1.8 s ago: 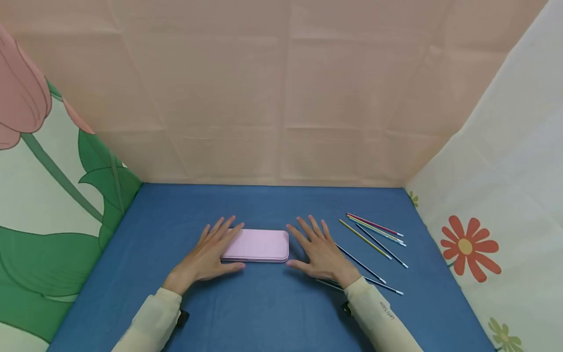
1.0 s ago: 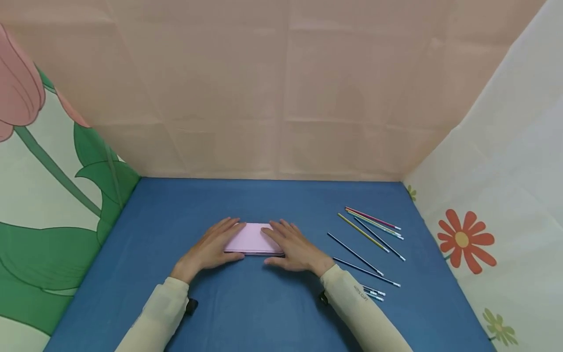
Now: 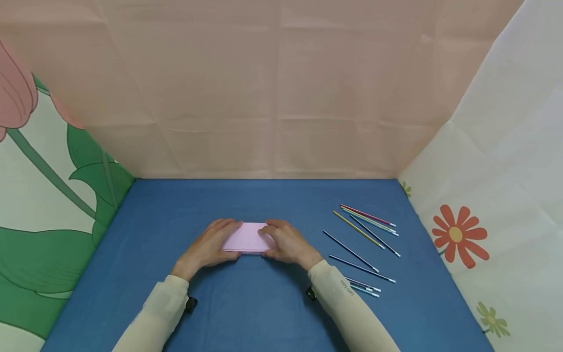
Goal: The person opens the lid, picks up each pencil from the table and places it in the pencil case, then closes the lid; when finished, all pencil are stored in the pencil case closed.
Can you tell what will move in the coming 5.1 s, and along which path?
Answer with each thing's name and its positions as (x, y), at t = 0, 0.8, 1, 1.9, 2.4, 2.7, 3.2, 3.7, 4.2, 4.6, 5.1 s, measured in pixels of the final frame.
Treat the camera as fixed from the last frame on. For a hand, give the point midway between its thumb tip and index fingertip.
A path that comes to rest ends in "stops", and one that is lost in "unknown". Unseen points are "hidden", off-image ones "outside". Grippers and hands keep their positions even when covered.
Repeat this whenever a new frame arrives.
pink pencil case: (248, 239) (250, 238) (249, 238) (249, 239) (249, 238) (250, 238) (250, 238) (249, 238) (249, 234) (249, 230) (250, 225)
left hand: (237, 238) (237, 238) (237, 238) (238, 239) (238, 238) (237, 238) (236, 239) (228, 234) (222, 228) stops
right hand: (257, 243) (258, 242) (258, 243) (258, 243) (259, 243) (258, 241) (264, 238) (271, 232) (275, 218) (278, 209) (274, 218)

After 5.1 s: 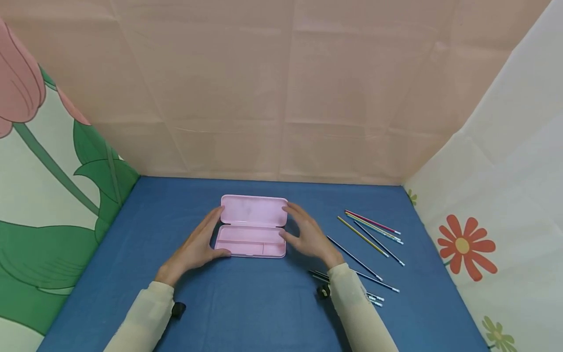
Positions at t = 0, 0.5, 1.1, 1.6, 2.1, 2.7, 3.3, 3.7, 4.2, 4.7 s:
right hand: (277, 220) (273, 236) (271, 239) (274, 238) (295, 241) (331, 253) (357, 259) (358, 266) (359, 267) (355, 260)

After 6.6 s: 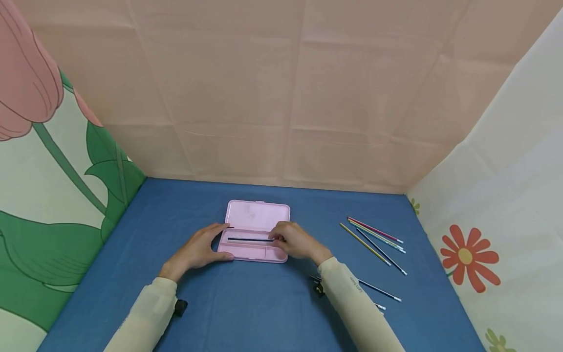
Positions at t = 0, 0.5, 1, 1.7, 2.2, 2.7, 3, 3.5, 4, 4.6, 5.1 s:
right hand: (267, 240) (261, 242) (261, 243) (269, 239) (302, 236) (345, 237) (365, 233) (380, 230) (383, 234) stops

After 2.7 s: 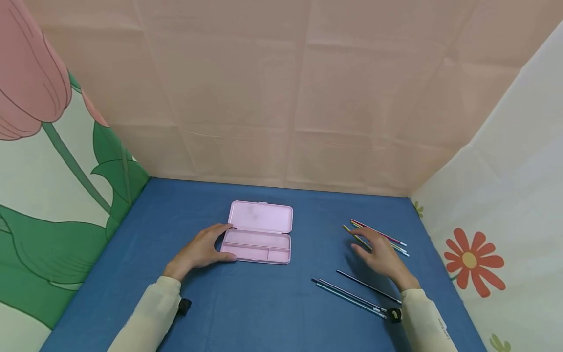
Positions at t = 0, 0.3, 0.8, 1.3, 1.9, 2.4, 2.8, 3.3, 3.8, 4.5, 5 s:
red pencil: (378, 232) (378, 232) (378, 232) (378, 232) (377, 231) (379, 231) (370, 225) (335, 226) (300, 235) (266, 240) (258, 241)
right hand: (347, 239) (368, 236) (383, 233) (386, 237) (388, 239) (389, 238) (380, 231) (347, 231) (311, 239) (276, 242) (266, 242)

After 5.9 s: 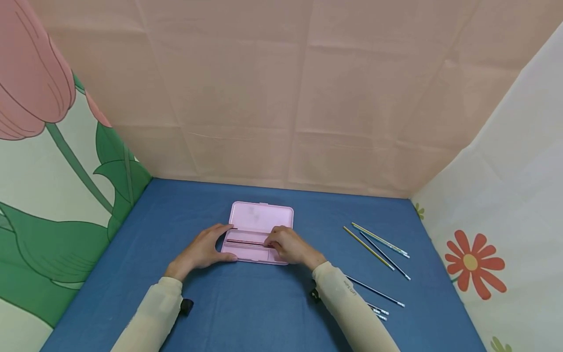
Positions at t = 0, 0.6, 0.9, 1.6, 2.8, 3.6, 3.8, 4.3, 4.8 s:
yellow pencil: (379, 238) (379, 238) (379, 238) (379, 238) (379, 238) (379, 238) (379, 238) (375, 234) (352, 228)
right hand: (263, 244) (269, 238) (284, 236) (339, 237) (382, 239) (381, 242) (381, 243) (377, 239) (356, 233)

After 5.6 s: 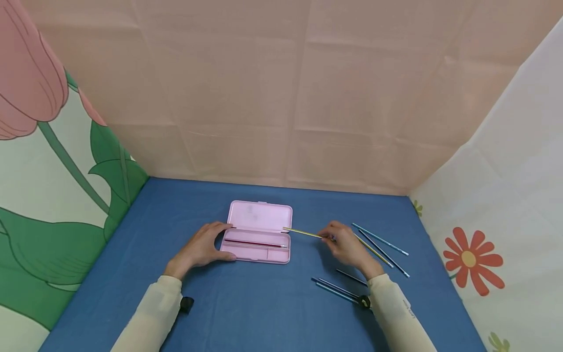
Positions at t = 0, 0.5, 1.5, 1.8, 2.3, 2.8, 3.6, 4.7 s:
yellow pencil: (312, 235) (286, 237) (258, 241) stops
right hand: (316, 239) (290, 240) (260, 241) (258, 241) (257, 242) (259, 240) (329, 243) (382, 242)

